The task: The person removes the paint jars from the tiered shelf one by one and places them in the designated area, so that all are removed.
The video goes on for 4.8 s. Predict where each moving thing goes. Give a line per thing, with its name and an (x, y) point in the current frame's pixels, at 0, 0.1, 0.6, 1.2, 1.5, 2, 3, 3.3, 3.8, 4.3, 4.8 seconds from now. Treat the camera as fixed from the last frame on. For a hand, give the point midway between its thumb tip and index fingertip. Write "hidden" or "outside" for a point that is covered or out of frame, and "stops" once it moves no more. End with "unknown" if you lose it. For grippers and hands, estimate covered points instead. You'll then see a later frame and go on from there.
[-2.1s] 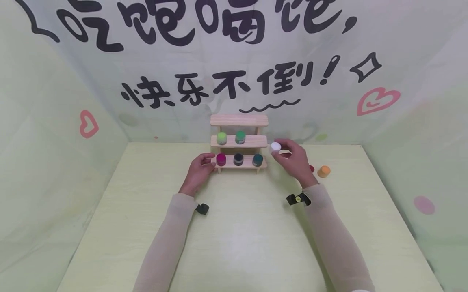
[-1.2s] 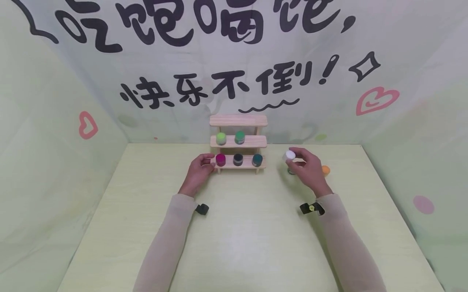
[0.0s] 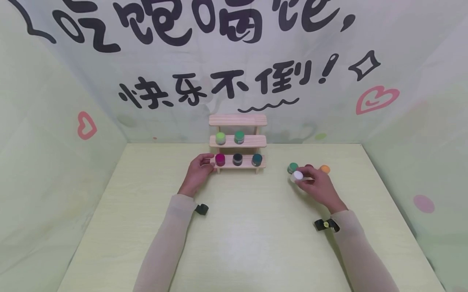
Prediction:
right hand: (298, 177) (298, 179) (299, 184) (300, 180) (302, 173) (296, 164) (272, 145) (263, 141) (249, 136) (241, 136) (239, 136)

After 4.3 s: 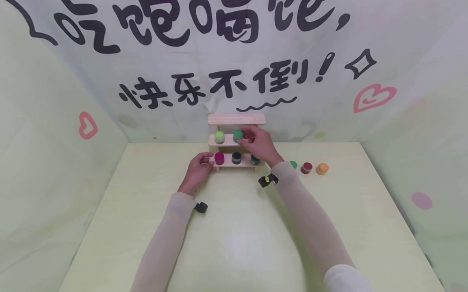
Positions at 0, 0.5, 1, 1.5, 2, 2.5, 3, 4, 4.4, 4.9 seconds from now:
green paint jar: (238, 136) (238, 137) (240, 138) (244, 139) (253, 142) (263, 148) (271, 151) (291, 164) (300, 169) (307, 176)
right hand: (240, 135) (238, 135) (239, 137) (243, 139) (252, 141) (262, 146) (272, 151) (293, 164) (302, 168) (308, 174)

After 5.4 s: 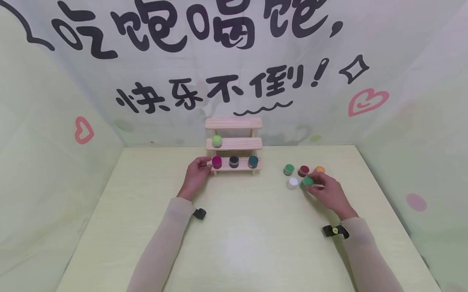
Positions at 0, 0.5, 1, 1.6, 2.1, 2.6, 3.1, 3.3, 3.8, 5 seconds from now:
right hand: (309, 183) (309, 183) (312, 177) (300, 167) (289, 161) (272, 152) (253, 144) (245, 143) (232, 140) (215, 140)

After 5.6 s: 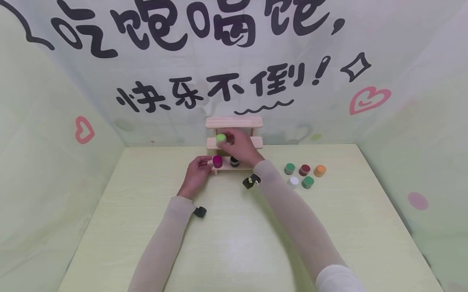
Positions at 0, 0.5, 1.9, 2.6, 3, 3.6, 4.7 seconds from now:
lime green paint jar: (221, 140) (226, 142) (253, 158) (267, 165) (279, 169) (294, 172) (317, 174)
right hand: (219, 139) (224, 141) (252, 156) (268, 164) (280, 168) (296, 171) (320, 172)

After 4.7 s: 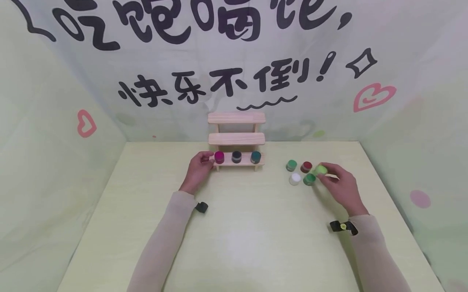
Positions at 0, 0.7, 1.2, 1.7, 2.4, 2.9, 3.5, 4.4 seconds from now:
lime green paint jar: (320, 171) (326, 178) stops
right hand: (322, 170) (330, 176) (330, 178) (333, 175) (325, 160) (310, 152) (290, 150) (262, 153)

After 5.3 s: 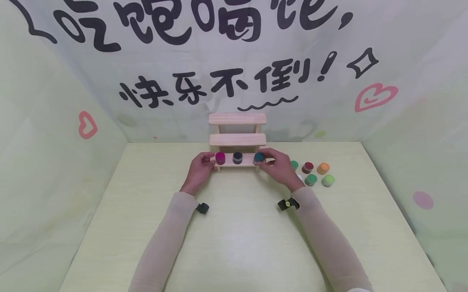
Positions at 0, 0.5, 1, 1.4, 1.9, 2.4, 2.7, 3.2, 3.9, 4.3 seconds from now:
dark teal paint jar: (259, 158) (263, 162) (269, 166) (272, 171) (280, 180) (286, 189) (292, 193) (300, 196) stops
right hand: (259, 158) (264, 161) (270, 166) (273, 171) (280, 180) (287, 190) (293, 194) (302, 198) (303, 197) (304, 190)

